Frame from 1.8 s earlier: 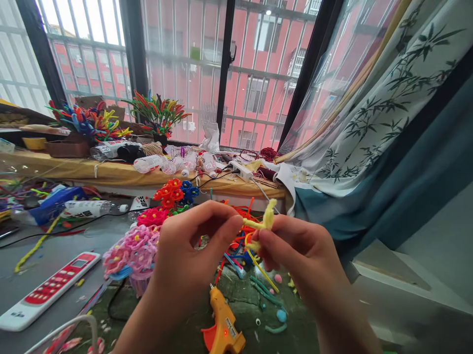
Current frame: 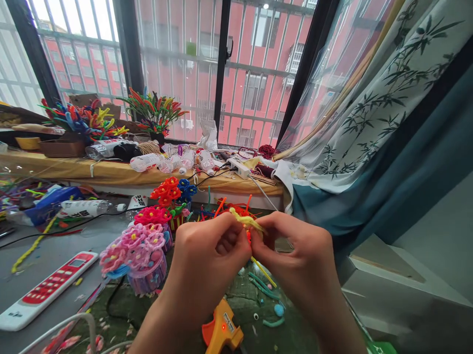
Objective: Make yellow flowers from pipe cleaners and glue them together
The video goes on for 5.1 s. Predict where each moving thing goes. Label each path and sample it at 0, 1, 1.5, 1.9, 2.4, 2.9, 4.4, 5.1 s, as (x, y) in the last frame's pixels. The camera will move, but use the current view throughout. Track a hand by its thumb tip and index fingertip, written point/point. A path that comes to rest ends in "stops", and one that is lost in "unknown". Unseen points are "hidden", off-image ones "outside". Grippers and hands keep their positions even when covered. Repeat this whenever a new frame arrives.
yellow pipe cleaner flower: (248, 222) (251, 223) (249, 215) (249, 214) (243, 286) (243, 286) (248, 224) (247, 226)
left hand: (240, 236)/(243, 253) (243, 237)/(249, 249) (244, 226)/(248, 238) (244, 228)/(248, 232) (229, 222)/(229, 228) (222, 223)/(221, 227) (245, 232)/(246, 243) (252, 243)/(249, 249)
right hand: (255, 236)/(250, 244) (252, 239)/(256, 254) (246, 240)/(251, 237) (245, 229)/(246, 230) (240, 234)/(238, 240) (236, 273)/(237, 264) (249, 230)/(250, 245) (248, 239)/(255, 249)

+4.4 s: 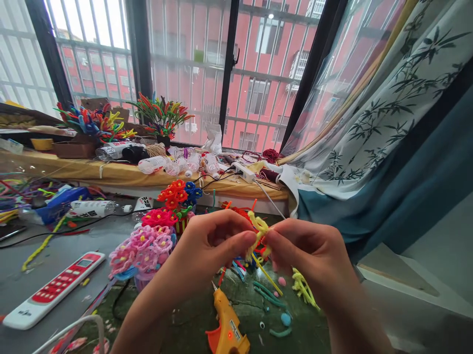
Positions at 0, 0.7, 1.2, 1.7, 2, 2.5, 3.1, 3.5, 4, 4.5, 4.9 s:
yellow pipe cleaner flower: (259, 229) (258, 231) (259, 231) (262, 234) (261, 234) (266, 227) (286, 236) (275, 221) (279, 225) (278, 228) (277, 223)
left hand: (259, 237)/(259, 248) (265, 248)/(262, 254) (251, 242)/(249, 266) (252, 246)/(252, 266) (253, 246)/(251, 266) (265, 236)/(265, 252) (275, 246)/(277, 262) (268, 241)/(272, 246) (270, 244)/(280, 254) (268, 248)/(277, 261) (260, 237)/(266, 250)
right hand: (262, 235)/(263, 250) (262, 243)/(268, 254) (261, 246)/(260, 255) (266, 252)/(264, 262) (268, 251)/(264, 259) (259, 245)/(263, 243) (263, 236)/(263, 230) (261, 243)/(267, 244) (269, 233)/(266, 243) (264, 237)/(268, 242) (263, 245)/(273, 245)

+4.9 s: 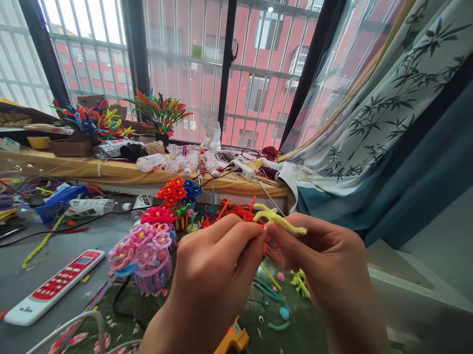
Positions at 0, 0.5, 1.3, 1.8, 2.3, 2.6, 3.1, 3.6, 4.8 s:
yellow pipe cleaner flower: (275, 218) (275, 216) (282, 206) (281, 210) (280, 214) (281, 210) (286, 218) (282, 207) (288, 216)
left hand: (258, 233)/(264, 245) (261, 237)/(267, 245) (268, 234)/(267, 249) (269, 230)/(276, 244) (270, 247)/(274, 238) (269, 223)/(269, 245) (279, 249)/(282, 255) (260, 228)/(267, 237) (266, 240)/(272, 234)
right hand: (260, 241)/(271, 240) (264, 235)/(269, 232) (273, 219)/(271, 228) (271, 220)/(273, 226) (270, 215)/(283, 244) (271, 222)/(277, 229) (278, 226)/(280, 237) (264, 229)/(273, 225) (278, 217)/(297, 254)

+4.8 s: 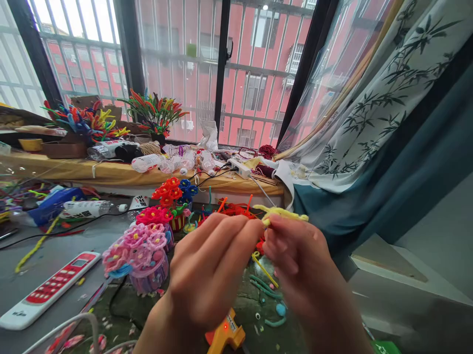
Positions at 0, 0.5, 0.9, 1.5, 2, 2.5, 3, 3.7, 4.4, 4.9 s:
yellow pipe cleaner flower: (278, 213) (281, 211) (277, 211) (259, 217) (259, 216) (255, 222) (250, 230) (258, 220) (259, 218) (252, 218)
left hand: (256, 238)/(262, 232) (254, 225)/(261, 229) (257, 218)/(260, 240) (249, 220)/(249, 217) (242, 219)/(246, 220) (250, 220)/(251, 218) (243, 222)/(254, 225) (244, 223)/(247, 227) (238, 223)/(250, 225) (235, 225)/(248, 232)
right hand: (268, 215)/(287, 251) (269, 213)/(283, 243) (263, 221)/(266, 223) (255, 228)/(253, 228) (252, 225)/(251, 230) (254, 223)/(246, 229) (257, 222)/(249, 227) (246, 232)/(246, 260) (245, 227)/(251, 266) (250, 224)/(257, 270)

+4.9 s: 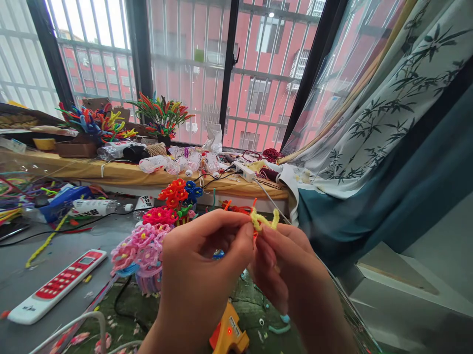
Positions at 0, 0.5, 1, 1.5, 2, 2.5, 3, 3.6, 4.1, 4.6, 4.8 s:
yellow pipe cleaner flower: (263, 220) (260, 222) (267, 222) (262, 226) (270, 224) (275, 228) (278, 230) (282, 230) (261, 223) (247, 222) (245, 220)
left hand: (246, 227)/(259, 234) (249, 228)/(263, 235) (251, 225)/(263, 224) (245, 229)/(253, 239) (261, 238)/(255, 254) (266, 226)/(254, 263) (257, 242)/(264, 250) (260, 242)/(265, 250) (244, 224)/(246, 233) (247, 223)/(240, 238) (239, 216)/(236, 235)
right hand: (262, 226)/(269, 272) (266, 225)/(290, 262) (273, 223)/(299, 264) (267, 225)/(295, 272) (262, 230)/(265, 269) (267, 231)/(275, 268) (268, 238)/(291, 281) (262, 243)/(287, 276) (262, 228)/(260, 239) (254, 223)/(257, 235) (250, 225)/(254, 228)

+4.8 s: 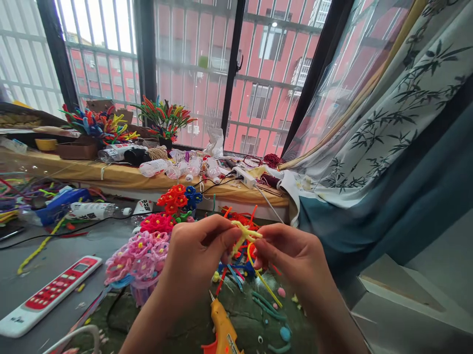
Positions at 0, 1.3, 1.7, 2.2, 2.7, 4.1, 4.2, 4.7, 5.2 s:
yellow pipe cleaner flower: (246, 234) (266, 259) (270, 265) (270, 250) (272, 236) (260, 242) (267, 240) (275, 248) (266, 254)
left hand: (240, 230)/(237, 249) (262, 257)/(257, 277) (263, 260)/(257, 285) (264, 249)/(266, 263) (254, 241)/(263, 251) (250, 256)/(248, 275) (254, 261)/(254, 281) (259, 259)/(261, 274) (255, 260)/(255, 276)
right hand: (251, 241)/(256, 242) (263, 263)/(257, 264) (262, 282)/(262, 275) (265, 258)/(262, 259) (263, 247)/(267, 245) (272, 248)/(258, 260) (278, 245)/(262, 254) (274, 249)/(275, 262) (284, 252)/(265, 268)

